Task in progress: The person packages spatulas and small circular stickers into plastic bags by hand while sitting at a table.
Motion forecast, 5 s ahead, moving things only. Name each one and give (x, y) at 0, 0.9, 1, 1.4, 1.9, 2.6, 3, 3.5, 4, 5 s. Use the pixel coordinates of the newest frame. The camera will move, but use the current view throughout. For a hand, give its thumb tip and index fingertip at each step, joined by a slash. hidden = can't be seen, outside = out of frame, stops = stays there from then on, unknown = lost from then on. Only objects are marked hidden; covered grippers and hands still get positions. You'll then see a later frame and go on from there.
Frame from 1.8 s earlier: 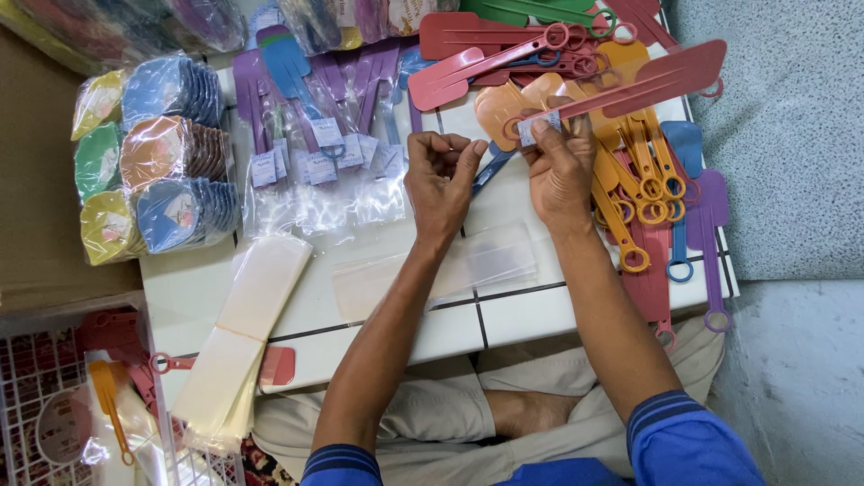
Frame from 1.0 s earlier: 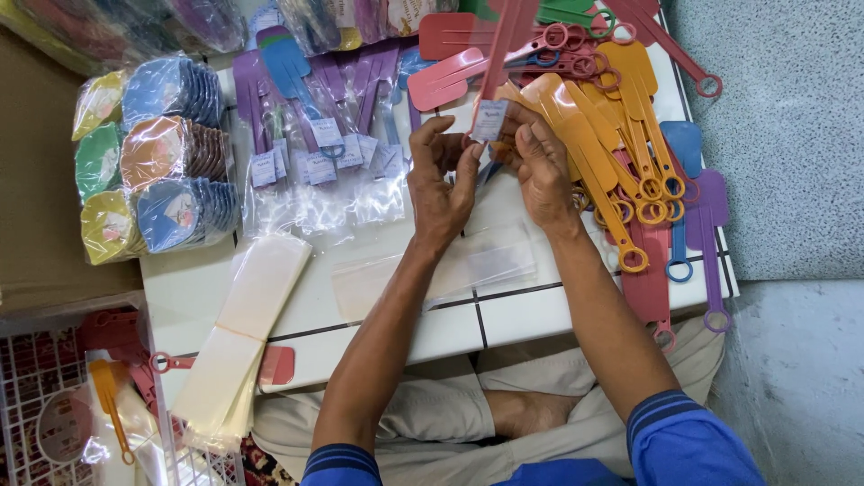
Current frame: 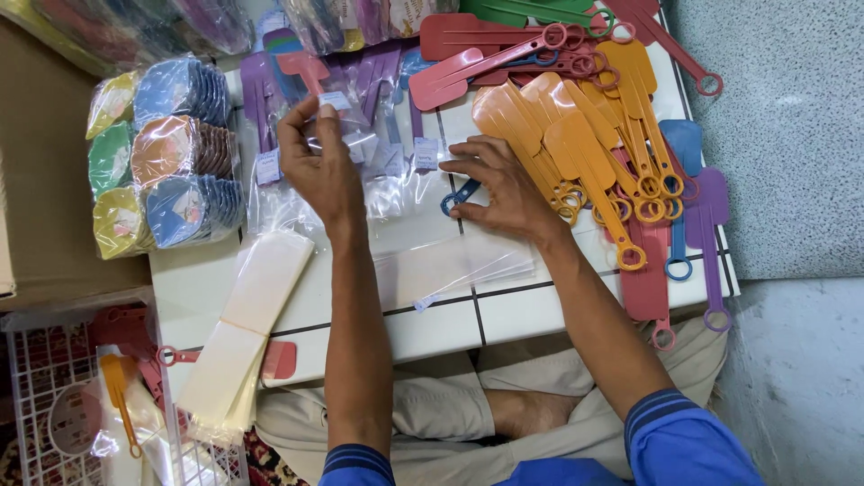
red spatula in clear bag with label: (319, 88) (275, 98) stops
blue spatula: (475, 185) (475, 185) (475, 185) (475, 185) (475, 185) (475, 185) (475, 185) (475, 185) (475, 185) (472, 159)
single clear plastic bag: hidden hidden hidden (439, 261) (447, 247) (481, 207) (486, 194) (500, 127) (511, 96) (538, 74)
left hand: (321, 107)/(315, 102) (367, 149)/(369, 145) (454, 227)/(446, 201) (460, 250)/(447, 221) (458, 243)/(443, 239) (479, 143)/(465, 132) (463, 137)/(456, 124) (470, 144)/(471, 136) (467, 142)/(469, 130) (474, 183)/(468, 170)
right hand: (447, 212)/(441, 169) (472, 164)/(458, 149) (475, 154)/(460, 143) (476, 150)/(464, 142) (504, 133)/(473, 126) (502, 127)/(504, 123) (479, 154)/(483, 144) (476, 158)/(485, 127) (473, 157)/(479, 143) (498, 131)/(506, 124)

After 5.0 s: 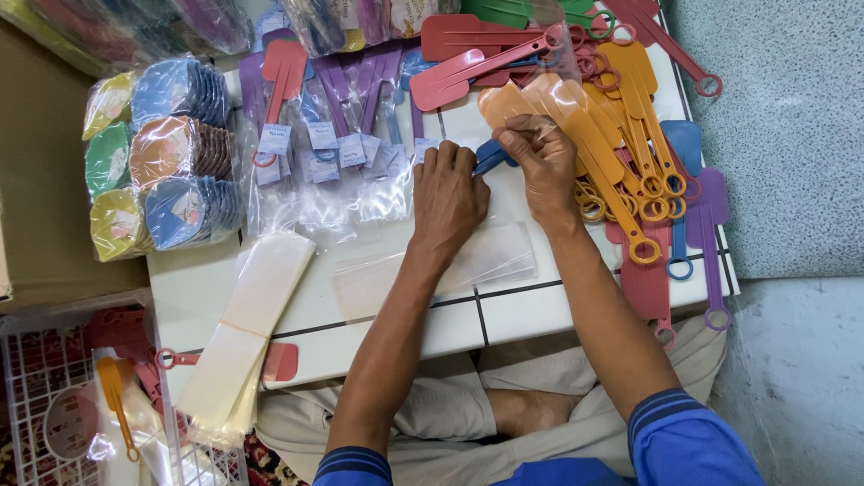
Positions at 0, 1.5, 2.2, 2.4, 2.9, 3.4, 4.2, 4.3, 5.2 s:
blue spatula: (481, 161) (448, 189) (444, 201) (442, 199) (448, 195) (453, 184) (453, 178) stops
single clear plastic bag: (543, 74) (543, 74) (542, 74) (550, 73) stops
left hand: (477, 184)/(471, 171) (489, 180)/(469, 164) (497, 190)/(466, 148) (494, 178)/(475, 146) (506, 172)/(481, 123) (511, 190)/(488, 133) (495, 180)/(505, 140) (497, 182)/(507, 142) (494, 176)/(502, 136)
right hand: (501, 132)/(509, 124) (498, 131)/(503, 126) (501, 133)/(507, 127) (505, 129)/(511, 124) (503, 125)/(511, 120) (516, 120)/(523, 109) (522, 120)/(531, 110) (524, 119)/(534, 107) (529, 119)/(523, 109)

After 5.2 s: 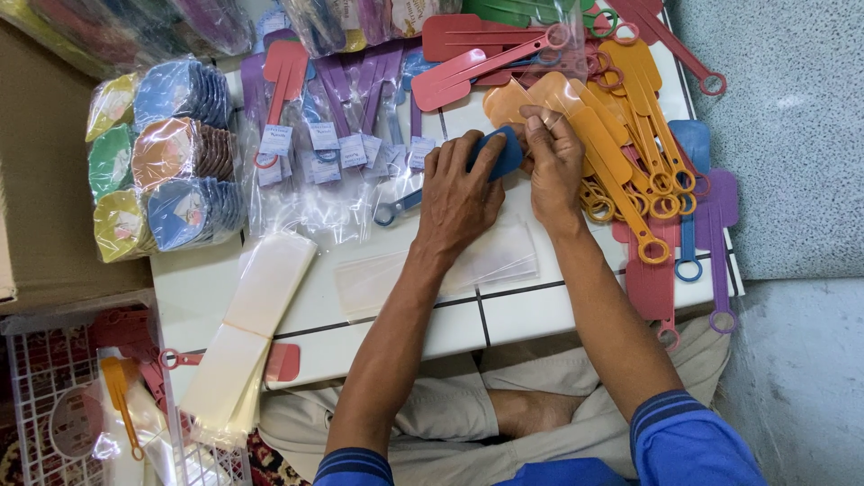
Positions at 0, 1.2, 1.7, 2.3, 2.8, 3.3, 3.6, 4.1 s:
blue spatula: (454, 177) (454, 180) (461, 169) (482, 145) (485, 133) (493, 128) (513, 115) (565, 102)
single clear plastic bag: (556, 68) (554, 68) (548, 68) (549, 73) (556, 73) (578, 72) (598, 73) (615, 85)
left hand: (496, 177)/(504, 136) (496, 178)/(501, 136) (508, 165)/(483, 114) (487, 156)/(458, 118) (483, 154)/(462, 137) (471, 150)/(453, 119) (450, 151)/(433, 107) (455, 142)/(444, 117)
right hand: (531, 119)/(525, 109) (528, 121)/(526, 110) (513, 130)/(515, 119) (522, 124)/(523, 120) (500, 139)/(502, 134) (529, 122)/(525, 120) (555, 112)/(550, 104) (528, 121)/(521, 119)

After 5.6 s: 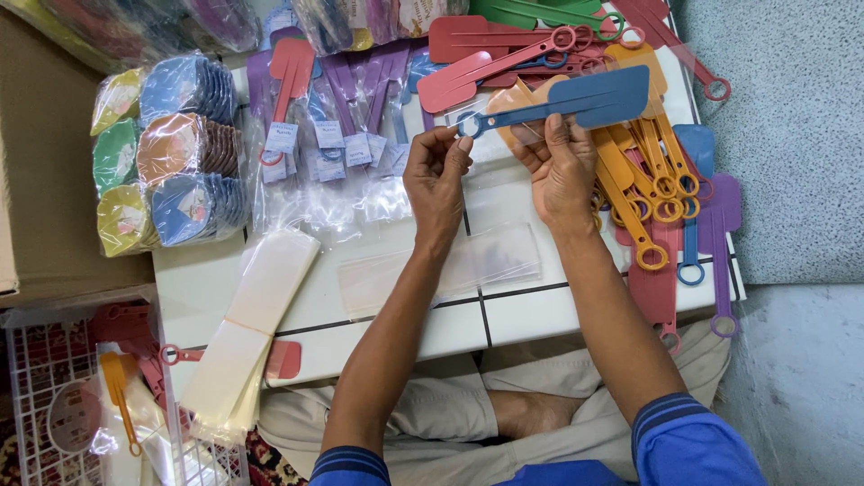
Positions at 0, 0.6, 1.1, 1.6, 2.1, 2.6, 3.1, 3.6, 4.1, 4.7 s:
blue spatula: (556, 108) (586, 97) (594, 99) (607, 92) (613, 91) (612, 91) stops
left hand: (468, 139)/(454, 130) (491, 145)/(482, 128) (492, 149)/(490, 130) (483, 152)/(486, 133) (474, 149)/(481, 137) (442, 136)/(455, 152) (421, 126)/(441, 126) (471, 305)/(462, 246) (457, 302)/(436, 247) (454, 300)/(436, 256)
right hand: (554, 116)/(548, 111) (542, 119)/(533, 118) (504, 141)/(516, 110) (499, 143)/(527, 99) (498, 141)/(528, 105) (500, 137)/(528, 106) (495, 144)/(520, 115) (492, 143)/(514, 114) stops

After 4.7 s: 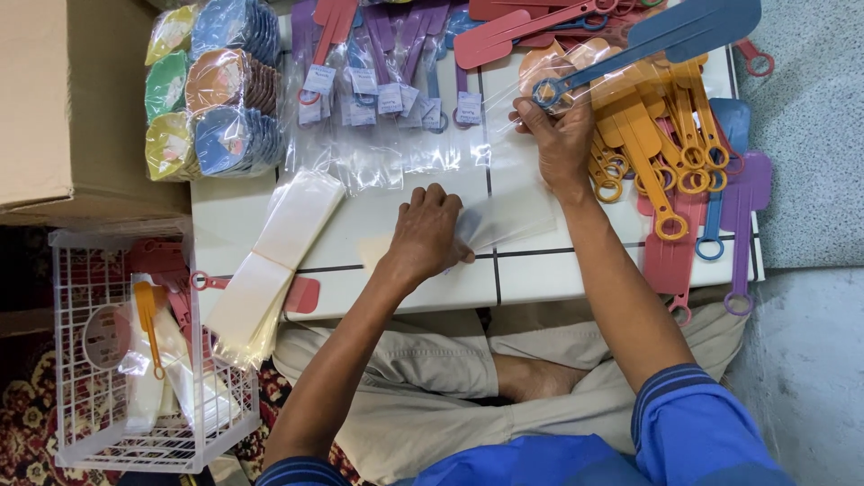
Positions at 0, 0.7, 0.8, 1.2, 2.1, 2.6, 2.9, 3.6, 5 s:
loose stack of clear plastic bags: (459, 225) (445, 190) (445, 182) (440, 171) (450, 202) stops
small bunch of paper labels: hidden (447, 241) (447, 241) (447, 241) (460, 251) (466, 259) (473, 278) hidden hidden
left hand: (469, 260)/(455, 216) (450, 203)/(443, 185) (447, 194)/(439, 178) (438, 189)/(430, 182) (459, 242)/(436, 226) (507, 289)/(479, 249) (490, 302)/(494, 276) (446, 227)/(481, 205) (515, 170)/(523, 156)
right hand: (521, 101)/(546, 72) (525, 98)/(555, 68) (528, 97)/(557, 67) (531, 98)/(560, 67) (531, 97)/(561, 62) (529, 98)/(557, 64) (528, 99)/(554, 68) (529, 97)/(554, 67) (533, 94)/(562, 61)

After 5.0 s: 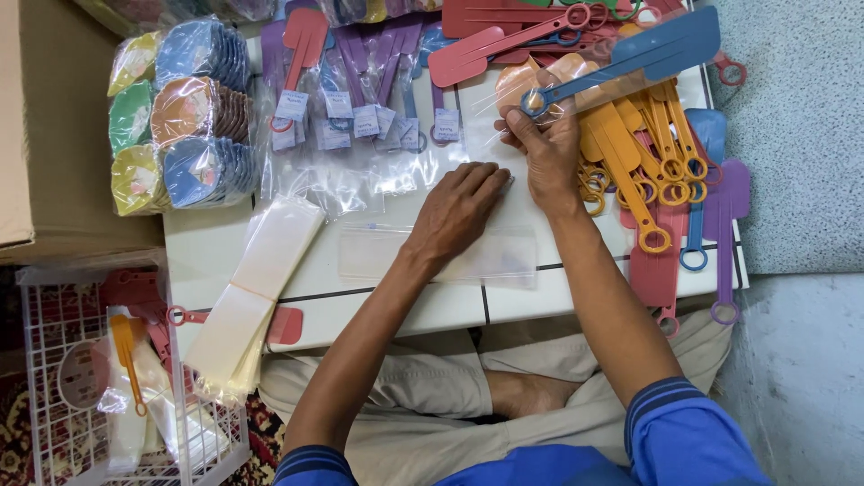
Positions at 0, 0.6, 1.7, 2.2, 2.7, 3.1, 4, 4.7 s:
blue spatula: (618, 69) (620, 72) (613, 66) (618, 68) (618, 71) (610, 66) (589, 64) (590, 63)
single clear plastic bag: (591, 86) (592, 90) (585, 85) (585, 85) (587, 86) (581, 84) (564, 88) (565, 89)
single small paper label: hidden hidden (466, 133) (466, 130) (461, 125) (466, 137) (481, 140) (487, 135)
left hand: (497, 187)/(504, 173) (470, 149)/(474, 142) (459, 131)/(465, 123) (449, 136)/(455, 128) (455, 133)/(443, 105) (463, 134)/(457, 113) (472, 135)/(468, 134) (482, 141)/(468, 143)
right hand: (512, 111)/(539, 77) (515, 110)/(542, 75) (508, 119)/(535, 81) (513, 118)/(539, 83) (515, 114)/(543, 79) (509, 120)/(534, 81) (526, 111)/(518, 93) (504, 128)/(508, 107)

